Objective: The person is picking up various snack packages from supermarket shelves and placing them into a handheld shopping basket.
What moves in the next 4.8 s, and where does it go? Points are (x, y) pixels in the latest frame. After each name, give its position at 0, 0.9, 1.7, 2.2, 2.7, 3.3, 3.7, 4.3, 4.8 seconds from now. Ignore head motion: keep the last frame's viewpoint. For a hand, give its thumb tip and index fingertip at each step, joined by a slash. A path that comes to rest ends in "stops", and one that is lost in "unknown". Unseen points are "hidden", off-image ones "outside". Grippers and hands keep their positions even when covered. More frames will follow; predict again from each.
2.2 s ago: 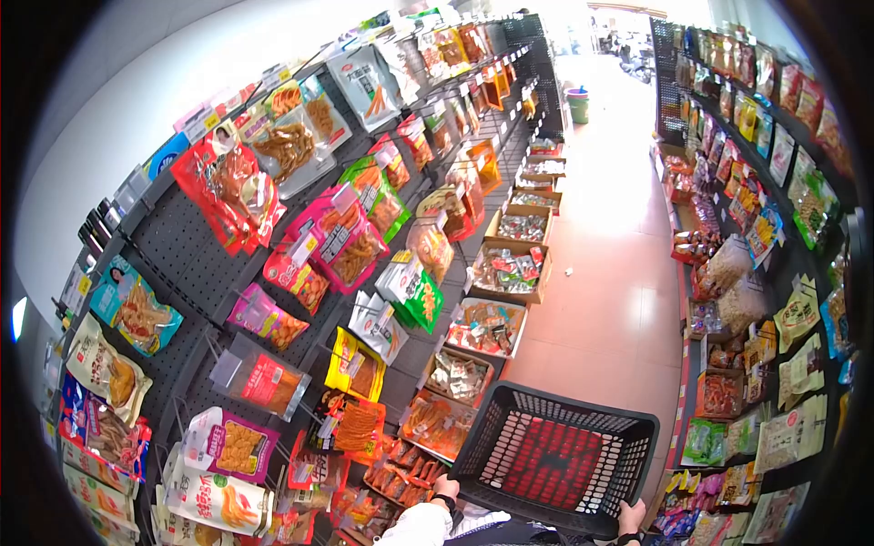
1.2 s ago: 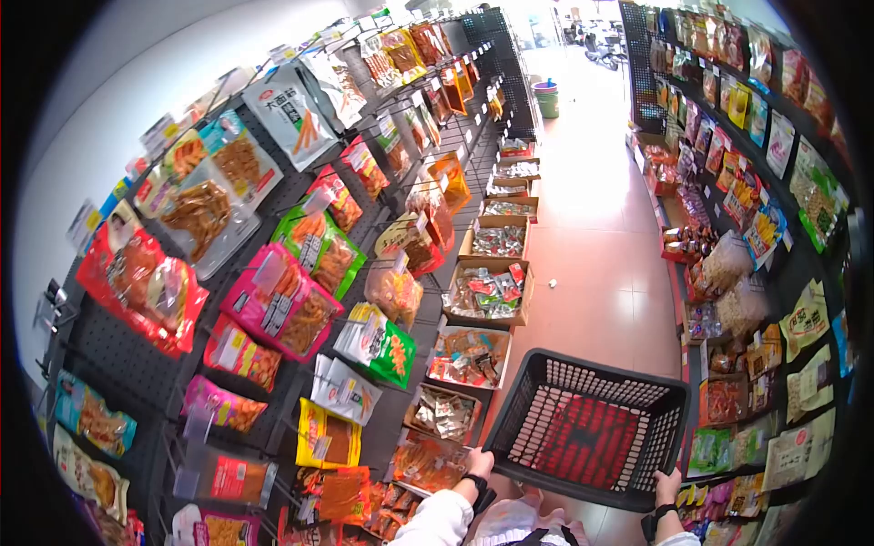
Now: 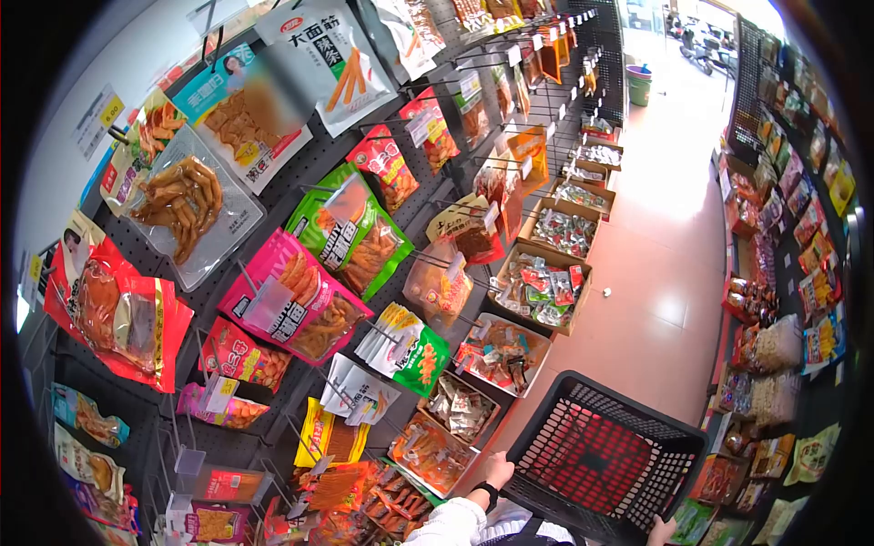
black plastic shopping basket: (601, 459) (595, 417) stops
left hand: (510, 459)/(509, 454) (499, 431)/(491, 426) stops
right hand: (656, 513)/(668, 513) (661, 456)/(670, 452) (662, 454)/(671, 453) (661, 454)/(671, 454) (662, 454)/(672, 456) (665, 453)/(676, 454) (663, 456)/(674, 455) (675, 455)/(689, 450) (674, 457)/(685, 452)

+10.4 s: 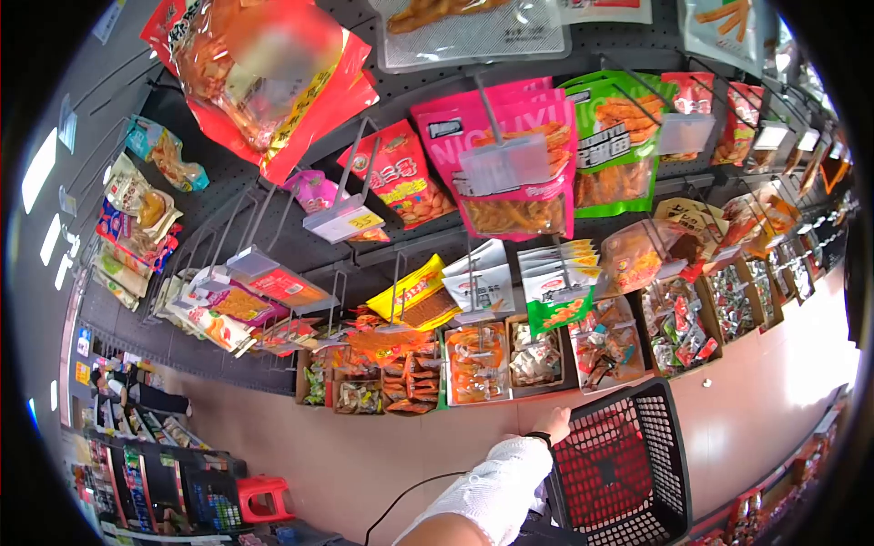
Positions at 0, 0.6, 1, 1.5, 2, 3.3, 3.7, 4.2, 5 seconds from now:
black plastic shopping basket: (615, 471) (623, 456) (637, 421) stops
small red snack bag: (740, 123) (740, 123) (740, 123) (718, 110) (718, 104) (749, 127) (771, 146) (785, 179) (763, 274)
small red snack bag: (687, 109) (687, 109) (687, 109) (661, 101) (667, 101) (667, 101) (667, 101) (667, 101) (668, 121)
left hand: (564, 417)/(564, 413) (630, 341)/(636, 302) (688, 199)/(666, 150) (663, 154)/(626, 128) (675, 148)/(651, 122) (745, 188)/(743, 169) (746, 200)/(746, 179) (694, 142)/(654, 95) (686, 140)/(658, 110)
right hand: (612, 543)/outside (696, 494)/(711, 491) (719, 282)/(750, 254) (699, 144)/(741, 136) (703, 129)/(744, 127) (740, 158)/(758, 147) (767, 171)/(780, 159) (776, 217)/(791, 197) (741, 313)/(755, 288)

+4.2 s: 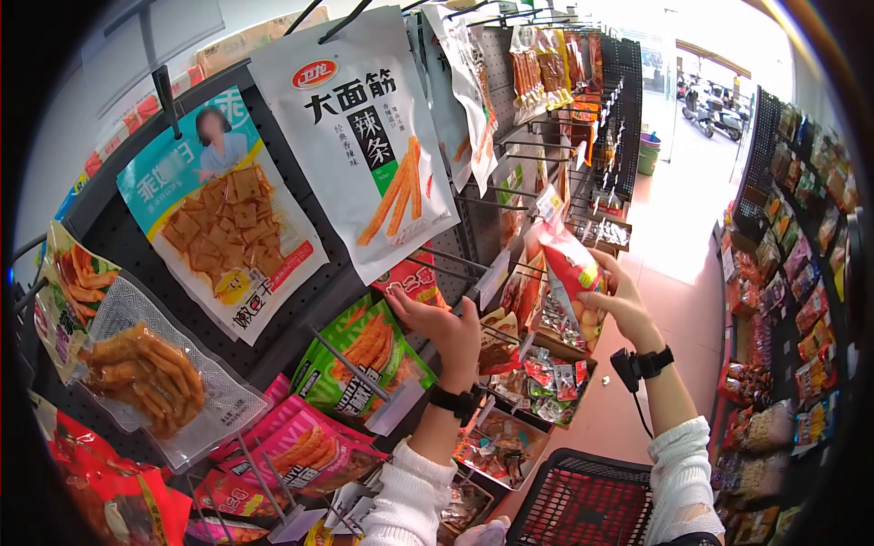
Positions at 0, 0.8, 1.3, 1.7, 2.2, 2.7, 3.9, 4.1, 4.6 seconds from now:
small red snack bag: (574, 277) (595, 390) (519, 330) (537, 320) (587, 329) (633, 409) (589, 508) (587, 501) (578, 492)
small red snack bag: (414, 284) (428, 286) (441, 297) (466, 315) (496, 331) (559, 405) (543, 497) stops
left hand: (462, 294)/(399, 283) (454, 288)/(414, 274) (462, 297)/(438, 283) (484, 314)/(457, 299) (511, 329)/(479, 310) (572, 424)/(544, 398) (538, 493)/(532, 484) (536, 495)/(527, 486) (533, 511)/(526, 499)
right hand: (581, 294)/(587, 251) (599, 395)/(599, 355) (523, 339)/(533, 301) (542, 328)/(551, 297) (588, 332)/(595, 299) (627, 414)/(636, 381) (577, 521)/(597, 511) (575, 517)/(597, 505) (564, 505)/(589, 493)

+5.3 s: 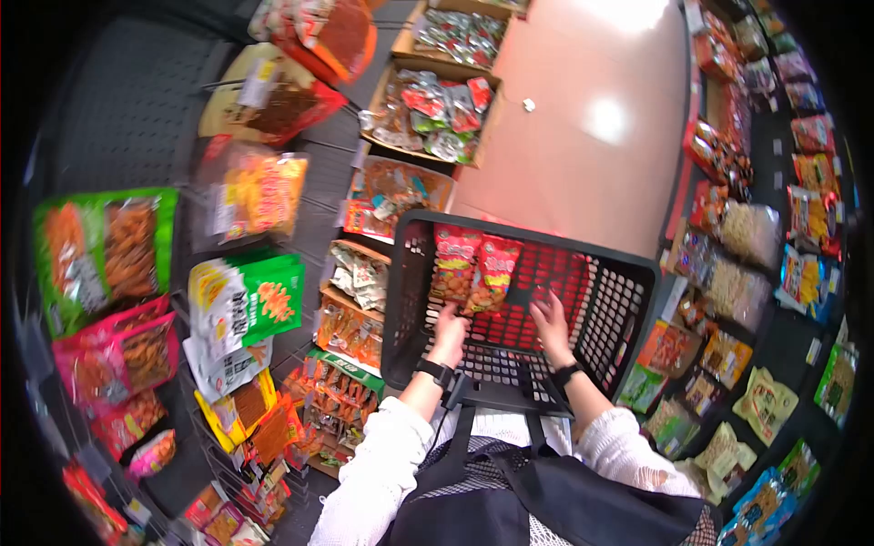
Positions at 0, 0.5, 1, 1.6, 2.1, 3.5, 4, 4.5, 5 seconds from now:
green Niqiuyu snack pouch: (107, 254) (107, 254) (107, 254) (107, 254) (107, 254) (129, 259) (144, 305) (258, 318) (346, 359)
left hand: (465, 318)/(462, 301) (499, 337)/(503, 325) (381, 404)/(382, 393) (346, 427)/(342, 412) (263, 388)/(245, 361) (163, 269)/(151, 253) (168, 309)/(175, 291) (165, 277)/(170, 233) (154, 236)/(141, 250)
right hand: (532, 307)/(551, 290) (538, 334)/(546, 307) (342, 538)/(315, 530) unknown

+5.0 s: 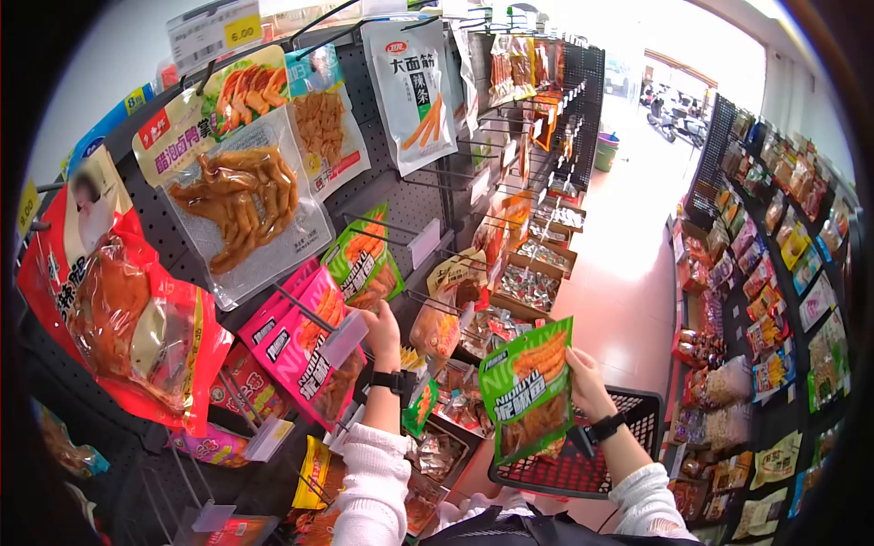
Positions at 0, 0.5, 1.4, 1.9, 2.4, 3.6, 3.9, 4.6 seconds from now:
green Niqiuyu snack pouch: (529, 390) (555, 418) (571, 400) (572, 410) (601, 462) (574, 457) (584, 456) (591, 436)
green Niqiuyu snack pouch: (363, 259) (394, 267) (483, 320) (573, 393) (603, 448) (577, 457) (585, 458) (590, 440)
left hand: (384, 294)/(342, 297) (365, 288)/(361, 285) (430, 319)/(441, 337) (525, 396)/(530, 399) (594, 471)/(580, 438) (561, 460)/(546, 469) (567, 463)/(554, 459) (571, 447)/(565, 443)
right hand: (567, 347)/(554, 348) (581, 371)/(569, 371) (613, 347)/(598, 346) (621, 383)/(607, 381) (631, 448)/(621, 447) (591, 449)/(590, 450) (598, 448)/(598, 450) (600, 448)/(617, 441)

